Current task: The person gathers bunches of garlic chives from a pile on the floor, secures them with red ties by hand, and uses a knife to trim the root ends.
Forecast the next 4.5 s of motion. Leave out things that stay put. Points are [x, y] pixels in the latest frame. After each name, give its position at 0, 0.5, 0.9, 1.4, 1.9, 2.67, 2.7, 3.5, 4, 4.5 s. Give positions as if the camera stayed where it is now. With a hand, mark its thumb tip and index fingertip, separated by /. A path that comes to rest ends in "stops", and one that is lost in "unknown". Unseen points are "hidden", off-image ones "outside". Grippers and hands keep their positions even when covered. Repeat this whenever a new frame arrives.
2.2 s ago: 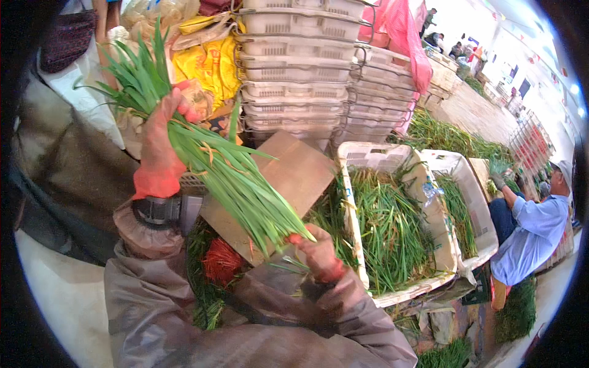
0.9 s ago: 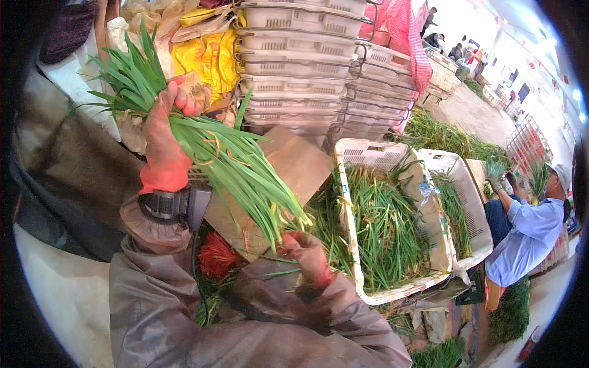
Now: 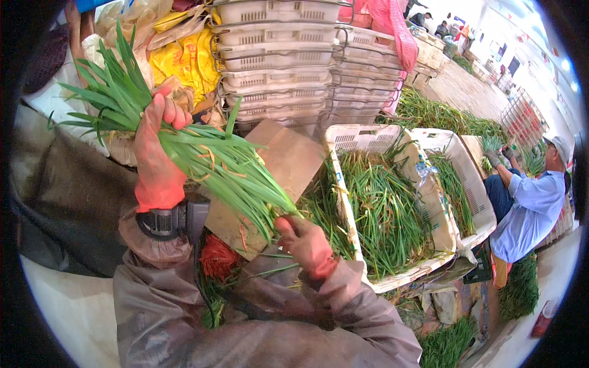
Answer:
bunch of garlic chives: [191, 152] [202, 156] [187, 151] [192, 160] [185, 153] [233, 149] [234, 149] [239, 151] [216, 150] [360, 197]
left hand: [154, 100]/[172, 89] [173, 98]/[188, 90] [144, 99]/[158, 89] [148, 101]/[163, 92] [145, 89]/[161, 81] [228, 114]/[237, 110] [235, 116]/[244, 112] [246, 127]/[252, 124] [228, 121]/[234, 114] [285, 226]/[313, 198]
right hand: [280, 227]/[283, 220] [286, 229]/[287, 228] [323, 270]/[325, 264] [289, 248]/[289, 244] [306, 236]/[303, 217] [268, 201]/[261, 173] [263, 199]/[257, 173] [260, 201]/[270, 191] [315, 256]/[326, 213] [370, 171]/[375, 155]

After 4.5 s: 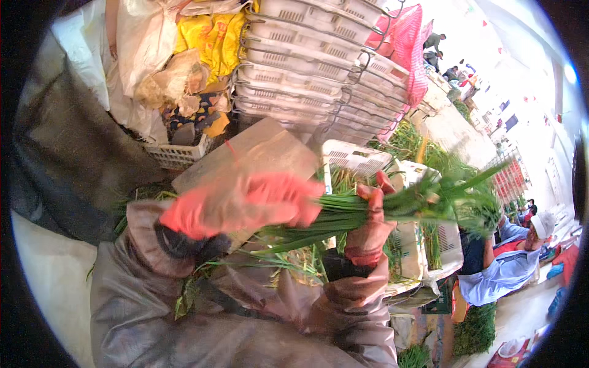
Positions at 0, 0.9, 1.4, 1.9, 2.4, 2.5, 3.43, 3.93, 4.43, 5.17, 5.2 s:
bunch of garlic chives: [364, 210] [240, 231] [242, 263] [248, 265] [238, 273] [234, 278] [241, 277] [238, 271] [232, 268] [223, 261] [224, 261]
left hand: [300, 225]/[322, 203] [233, 256]/[246, 231] [233, 296]/[245, 281] [232, 308]/[248, 285] [231, 304]/[234, 287] [226, 305]/[228, 292] [225, 304]/[233, 290] [222, 303]/[231, 285] [220, 299]/[222, 280] [205, 286]/[215, 275] [207, 289]/[218, 276]
right hand: [374, 188]/[378, 175] [266, 234]/[260, 218] [264, 275]/[258, 266] [289, 259]/[289, 248] [295, 251]/[296, 249] [300, 250]/[299, 247] [287, 253]/[280, 249] [399, 197]/[396, 194] [274, 220]/[273, 214] [428, 200]/[427, 193] [434, 196]/[433, 189]

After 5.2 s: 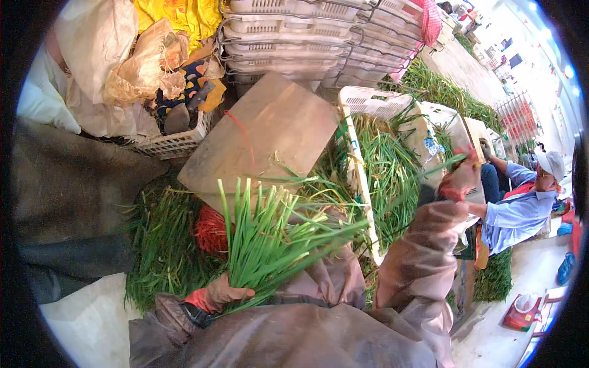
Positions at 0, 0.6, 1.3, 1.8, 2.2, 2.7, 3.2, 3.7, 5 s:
bunch of garlic chives: [262, 253] [252, 256] [265, 255] [259, 253] [252, 254] [257, 258] [254, 250] [249, 247] [243, 250]
left hand: [252, 290]/[258, 268] [240, 296]/[240, 278] [253, 305]/[258, 269] [249, 299]/[253, 275] [251, 296]/[254, 272] [252, 304]/[257, 277] [241, 294]/[248, 278] [224, 278]/[241, 281] [222, 290]/[233, 291]
right hand: [472, 155]/[470, 146] [497, 162]/[492, 157] [332, 217]/[325, 207] [419, 166]/[414, 167] [320, 226]/[317, 177] [274, 204]/[275, 194] [288, 222]/[294, 171] [296, 201]/[304, 199] [412, 164]/[417, 149]

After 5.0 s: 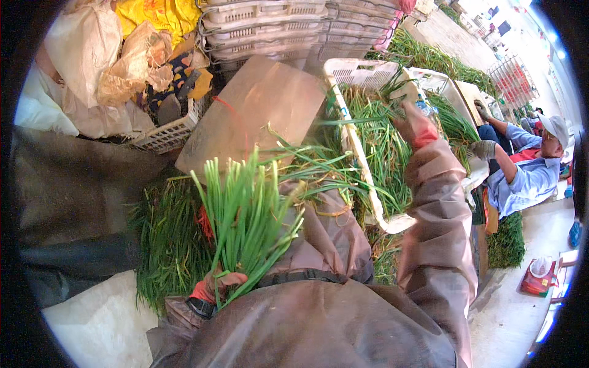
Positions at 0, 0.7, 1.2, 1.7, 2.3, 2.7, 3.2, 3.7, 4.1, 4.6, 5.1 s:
left hand: [228, 275]/[240, 275] [239, 290]/[248, 275] [242, 278]/[248, 264] [229, 275]/[247, 270] [239, 284]/[252, 264] [238, 281]/[253, 266] [230, 278]/[246, 268] [249, 279]/[253, 262] [251, 278]/[253, 261] [256, 282]/[255, 254] [249, 277]/[251, 255]
right hand: [400, 121]/[403, 106] [300, 220]/[289, 216] [299, 181]/[300, 174] [324, 214]/[317, 179] [311, 198]/[305, 191] [316, 189]/[313, 158] [288, 196]/[287, 201] [320, 180]/[326, 157] [274, 263]/[276, 259] [259, 214]/[257, 200] [258, 239]/[256, 237]

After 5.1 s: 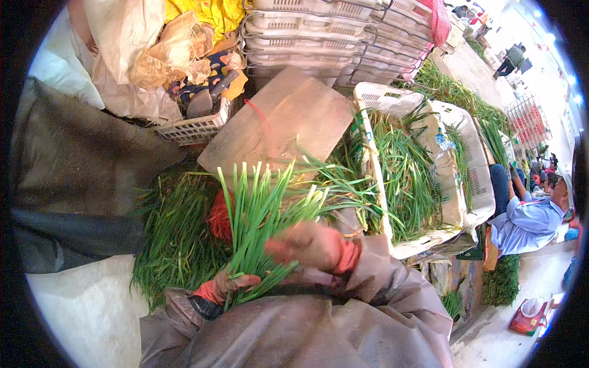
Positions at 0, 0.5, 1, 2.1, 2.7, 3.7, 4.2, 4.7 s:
bunch of garlic chives: [258, 235] [255, 234] [262, 237] [258, 236] [262, 238] [263, 227] [271, 233] [269, 236]
left hand: [258, 281]/[261, 260] [250, 277]/[260, 265] [261, 276]/[268, 258] [265, 278]/[265, 253] [264, 277]/[266, 255] [264, 266]/[274, 239] [268, 277]/[273, 252] [269, 277]/[273, 252]
right hand: [277, 246]/[275, 243] [278, 261]/[277, 257] [348, 205]/[346, 186] [271, 230]/[280, 229] [300, 199]/[298, 205] [299, 193]/[295, 169] [306, 197]/[303, 189] [301, 200]/[300, 194]

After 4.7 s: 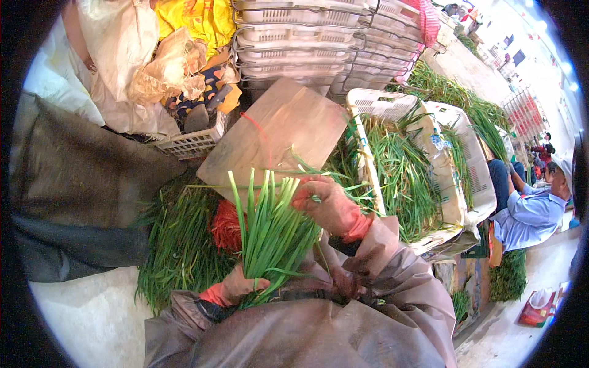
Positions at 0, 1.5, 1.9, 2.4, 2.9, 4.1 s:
bunch of garlic chives: [269, 244] hidden hidden [272, 238] [275, 240] [295, 233]
right hand: [298, 207]/[297, 202] [357, 193]/[356, 193] [318, 215]/[321, 200] [405, 171]/[409, 171] [303, 203]/[303, 192] [353, 188]/[323, 149]

